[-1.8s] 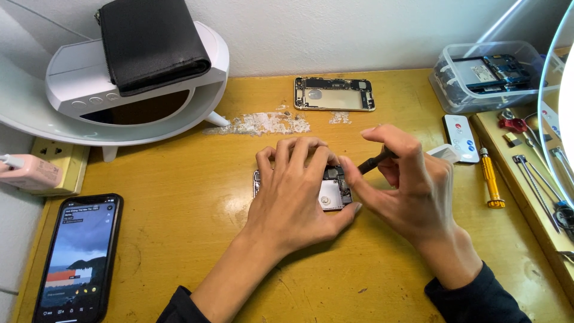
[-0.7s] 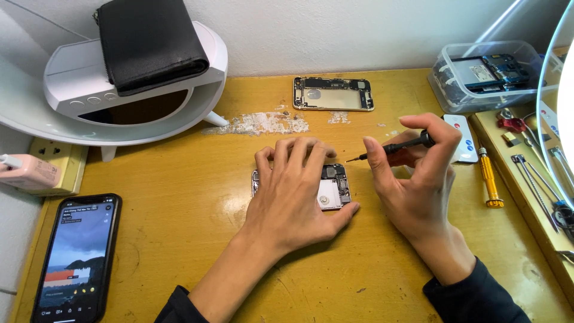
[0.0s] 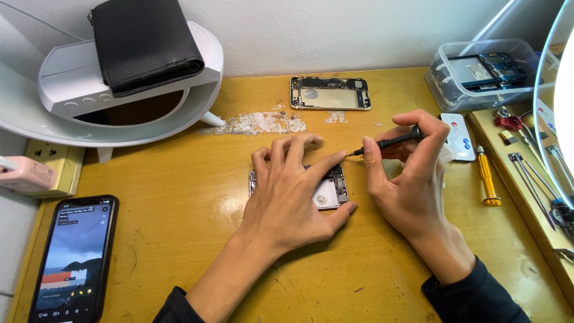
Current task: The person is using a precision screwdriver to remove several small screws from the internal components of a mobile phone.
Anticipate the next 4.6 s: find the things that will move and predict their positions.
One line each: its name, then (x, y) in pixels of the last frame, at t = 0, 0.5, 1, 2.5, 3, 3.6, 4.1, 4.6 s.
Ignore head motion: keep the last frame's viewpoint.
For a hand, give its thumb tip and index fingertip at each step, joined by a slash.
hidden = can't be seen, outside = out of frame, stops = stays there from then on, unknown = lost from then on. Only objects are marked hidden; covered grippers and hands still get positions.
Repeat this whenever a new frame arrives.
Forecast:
black precision screwdriver: (387, 143) (400, 151) (390, 163) (369, 172) (369, 173) (373, 168) (382, 164) (387, 144)
left hand: (351, 210)/(344, 158) (352, 210)/(341, 160) (350, 210)/(338, 161) (344, 205)/(332, 166) (347, 201)/(333, 168) (350, 206)/(329, 168) (349, 208)/(329, 166) (351, 209)/(336, 151)
right hand: (365, 142)/(400, 123) (382, 139)/(419, 125) (373, 151)/(400, 136) (344, 171)/(369, 153) (352, 173)/(363, 149) (347, 166)/(368, 144) (359, 157)/(384, 135) (362, 144)/(403, 125)

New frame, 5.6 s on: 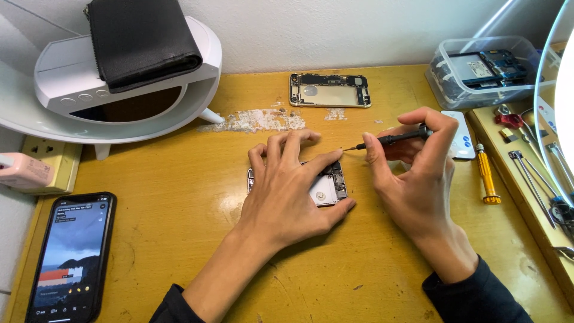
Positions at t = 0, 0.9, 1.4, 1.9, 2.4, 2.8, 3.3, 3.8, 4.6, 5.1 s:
black precision screwdriver: (389, 139) (387, 140) (385, 142) (389, 140) (391, 138) (390, 139) (396, 135) (381, 124) (381, 143) (368, 152)
left hand: (349, 208)/(341, 156) (349, 208)/(343, 154) (349, 206)/(342, 155) (350, 206)/(343, 156) (350, 207)/(343, 159) (351, 207)/(342, 163) (351, 207)/(346, 154) (350, 206)/(329, 141) (348, 205)/(327, 165) (350, 207)/(330, 172)
right hand: (367, 139)/(407, 122) (364, 144)/(399, 126) (365, 147)/(397, 128) (367, 142)/(404, 122) (368, 138)/(406, 121) (367, 139)/(405, 121) (377, 128)/(412, 106) (365, 116)/(395, 94) (357, 139)/(394, 111) (336, 152)/(374, 126)

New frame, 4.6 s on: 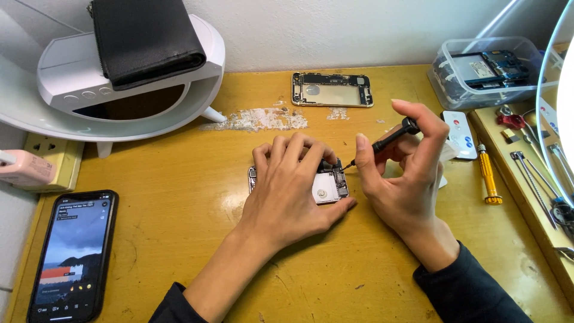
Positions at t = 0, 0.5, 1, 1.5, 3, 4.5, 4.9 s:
black precision screwdriver: (384, 143) (371, 152) (362, 154) (366, 152) (371, 152) (376, 151) (362, 166)
left hand: (351, 204)/(329, 165) (352, 206)/(333, 171) (352, 195)/(333, 174) (356, 204)/(332, 173) (352, 207)/(330, 172) (331, 169)/(329, 171) (336, 175)/(322, 175)
right hand: (360, 138)/(397, 111) (339, 151)/(378, 125) (352, 160)/(355, 129) (347, 157)/(362, 126) (348, 156)/(375, 122) (350, 152)/(380, 119) (350, 169)/(359, 145)

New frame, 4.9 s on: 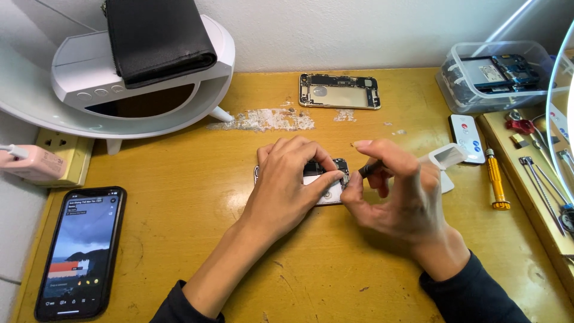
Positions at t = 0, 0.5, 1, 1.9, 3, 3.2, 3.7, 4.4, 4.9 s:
black precision screwdriver: (370, 168) (374, 166) (374, 164) (392, 149) (417, 134) (414, 134) (432, 130) (427, 131) (421, 162)
opened phone with silver interior: (304, 183) (306, 184) (306, 183) (306, 183) (313, 193) (320, 203) stops
left hand: (343, 176)/(329, 176) (340, 167)/(337, 172) (343, 174)/(335, 174) (343, 183)/(344, 179) (363, 193)/(350, 188) (365, 191)/(355, 188) (355, 153)/(350, 158) (354, 160)/(342, 151) (358, 151)/(340, 152)
right hand: (358, 171)/(368, 147) (353, 162)/(369, 145) (351, 162)/(371, 139) (370, 145)/(403, 114) (400, 123)/(440, 101) (396, 120)/(435, 103) (412, 116)/(458, 97) (405, 119)/(452, 94) (399, 153)/(447, 123)

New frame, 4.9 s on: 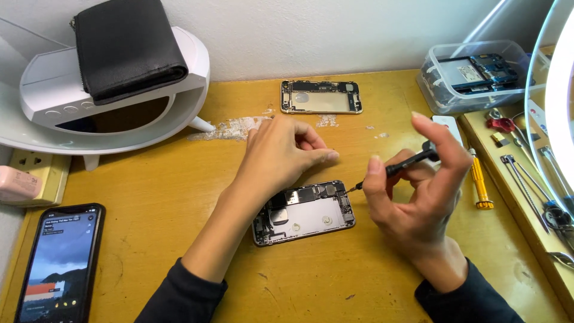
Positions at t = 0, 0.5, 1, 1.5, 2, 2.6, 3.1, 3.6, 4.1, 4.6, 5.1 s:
black precision screwdriver: (396, 168) (395, 190) (388, 192) (383, 202) (375, 197) (375, 199) (383, 192) (398, 187) (385, 193) (375, 206) (369, 206)
left hand: (339, 157)/(321, 159) (361, 247)/(326, 181) (356, 229)/(330, 187) (357, 230)/(332, 186) (351, 228)/(332, 188) (355, 230)/(332, 187) (362, 236)/(332, 179) (345, 214)/(334, 212) (337, 210)/(336, 206) stops
right hand: (376, 159)/(419, 128) (382, 175)/(410, 158) (371, 177)/(398, 163) (356, 193)/(395, 183) (368, 202)/(380, 172) (372, 204)/(381, 174) (360, 188)/(394, 161) (377, 179)/(423, 154) (362, 185)/(392, 161) (342, 193)/(382, 184) (355, 206)/(374, 187)

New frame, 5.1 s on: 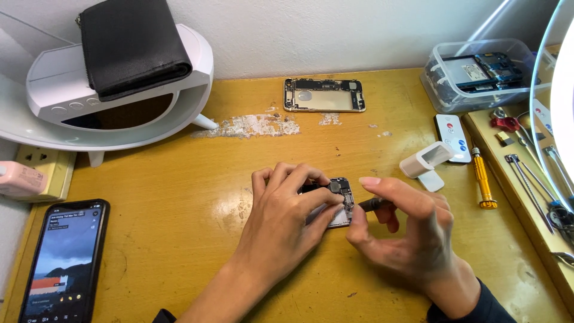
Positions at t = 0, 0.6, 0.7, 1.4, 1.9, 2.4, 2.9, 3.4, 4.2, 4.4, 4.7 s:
black precision screwdriver: (372, 204) (375, 203) (372, 203) (398, 187) (390, 189) (390, 193) (380, 207) (371, 216) (372, 214) (386, 206) (399, 198)
right hand: (358, 204)/(377, 185) (347, 195)/(379, 180) (361, 203)/(378, 178) (376, 178)/(416, 156) (367, 184)/(408, 159) (369, 184)/(394, 164) (353, 192)/(383, 184) (363, 216)/(374, 198) (371, 217)/(375, 192) (362, 203)/(395, 181) (377, 190)/(421, 173)

